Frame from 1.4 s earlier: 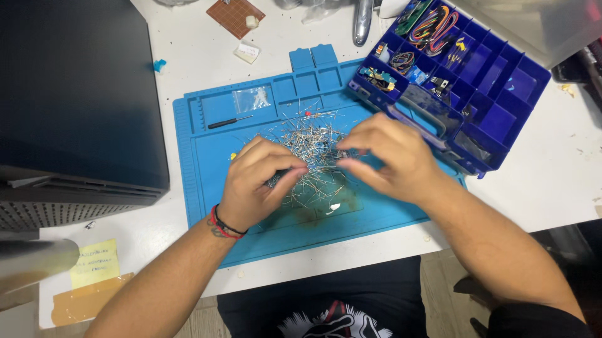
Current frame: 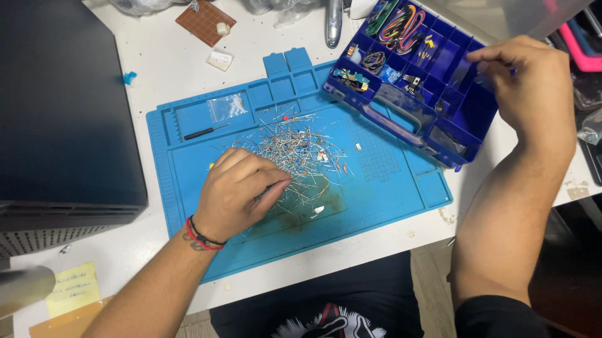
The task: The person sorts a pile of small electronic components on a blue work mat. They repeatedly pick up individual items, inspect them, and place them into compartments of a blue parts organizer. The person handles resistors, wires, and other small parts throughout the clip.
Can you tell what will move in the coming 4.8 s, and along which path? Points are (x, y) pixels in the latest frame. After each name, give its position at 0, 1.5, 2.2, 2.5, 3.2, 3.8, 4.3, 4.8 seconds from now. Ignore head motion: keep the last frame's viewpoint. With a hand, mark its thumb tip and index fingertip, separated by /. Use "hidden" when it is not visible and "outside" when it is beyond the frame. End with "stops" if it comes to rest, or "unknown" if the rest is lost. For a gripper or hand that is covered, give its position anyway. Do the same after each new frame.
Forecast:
thin long-lead resistor: hidden (298, 173) (301, 170) (383, 126) (472, 98) (457, 120) stops
right hand: (485, 67)/(470, 55) (311, 171)/(312, 170) (309, 163)/(309, 164) (388, 129)/(394, 131) (480, 95)/(488, 93) (329, 158)/(332, 160) (324, 151)/(323, 150) (322, 156)/(321, 151)

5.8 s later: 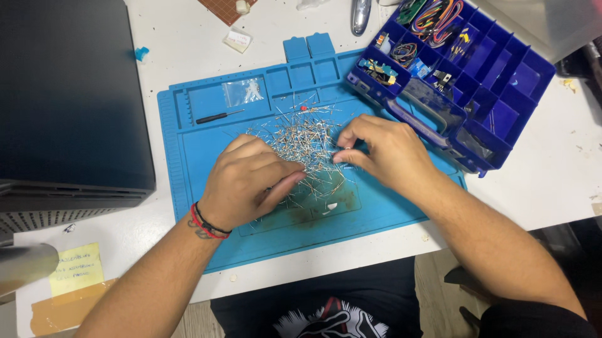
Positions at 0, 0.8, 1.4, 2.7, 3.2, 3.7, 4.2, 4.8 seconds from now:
small white component: (336, 152) (355, 127) (475, 63) hidden (455, 96) stops
left hand: (300, 174)/(303, 170) (303, 174)/(305, 171) (304, 177)/(300, 175) (288, 160)/(295, 156) (288, 157)/(297, 151) (285, 156)/(292, 141) (318, 187)/(314, 143) (317, 184)/(308, 137)
right hand: (334, 155)/(341, 143) (355, 128)/(350, 119) (478, 56)/(521, 38) (397, 106)/(398, 91) (344, 140)/(343, 139) (342, 139)/(331, 131) (342, 145)/(338, 148) (339, 145)/(325, 139)

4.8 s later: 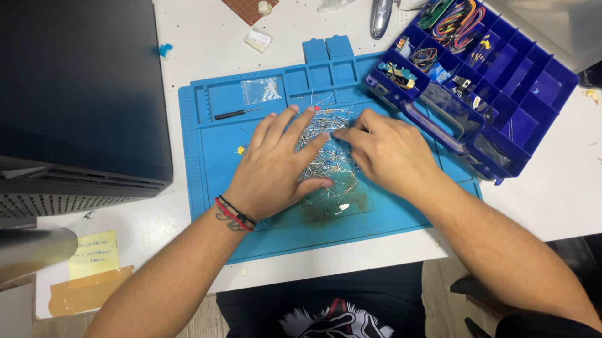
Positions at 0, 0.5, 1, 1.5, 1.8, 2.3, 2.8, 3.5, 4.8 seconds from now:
pile of resistors and wire leads: (316, 153) (312, 154) (316, 155) (312, 158) (310, 165) stops
left hand: (333, 183)/(325, 137) (332, 178)/(314, 140) (332, 184)/(318, 149) (327, 183)/(316, 147) (323, 181)/(314, 151) (320, 177)/(312, 151) (319, 175)/(312, 152) (312, 156)/(312, 149) (298, 145)/(292, 150)
right hand: (356, 146)/(342, 140) (354, 137)/(349, 136) (348, 132)/(343, 137) (347, 128)/(355, 128) (345, 131)/(351, 129) (350, 128)/(353, 131) (352, 126)/(358, 127) (319, 150)/(315, 147) (341, 127)/(339, 126)

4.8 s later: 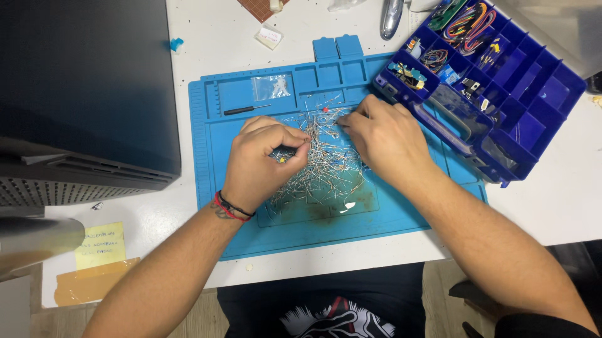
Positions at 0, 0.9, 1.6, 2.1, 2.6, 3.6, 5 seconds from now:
left hand: (308, 143)/(302, 147) (309, 142)/(314, 136) (309, 142)/(314, 136) (310, 142)/(316, 137) (309, 140)/(317, 129) (314, 143)/(317, 131) (309, 143)/(316, 136)
right hand: (350, 127)/(348, 126) (347, 124)/(343, 123) (338, 122)/(342, 123) (340, 119)/(350, 118) (333, 134)/(335, 129) (501, 103)/(511, 82) (340, 125)/(348, 124)

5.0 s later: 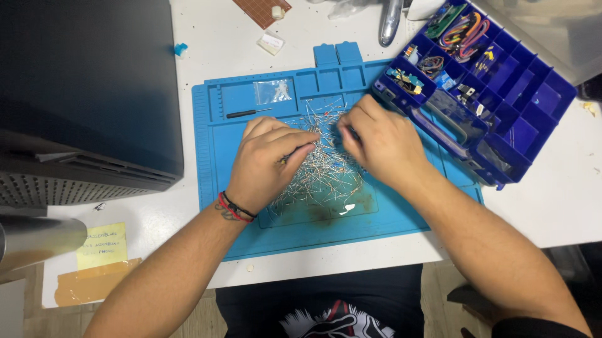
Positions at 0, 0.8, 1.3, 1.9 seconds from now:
left hand: (311, 145)/(317, 139) (324, 158)/(323, 146) (312, 144)/(312, 137) (311, 142)/(311, 136)
right hand: (340, 129)/(348, 128) (328, 143)/(329, 140) (341, 141)/(344, 138) (344, 133)/(345, 137)

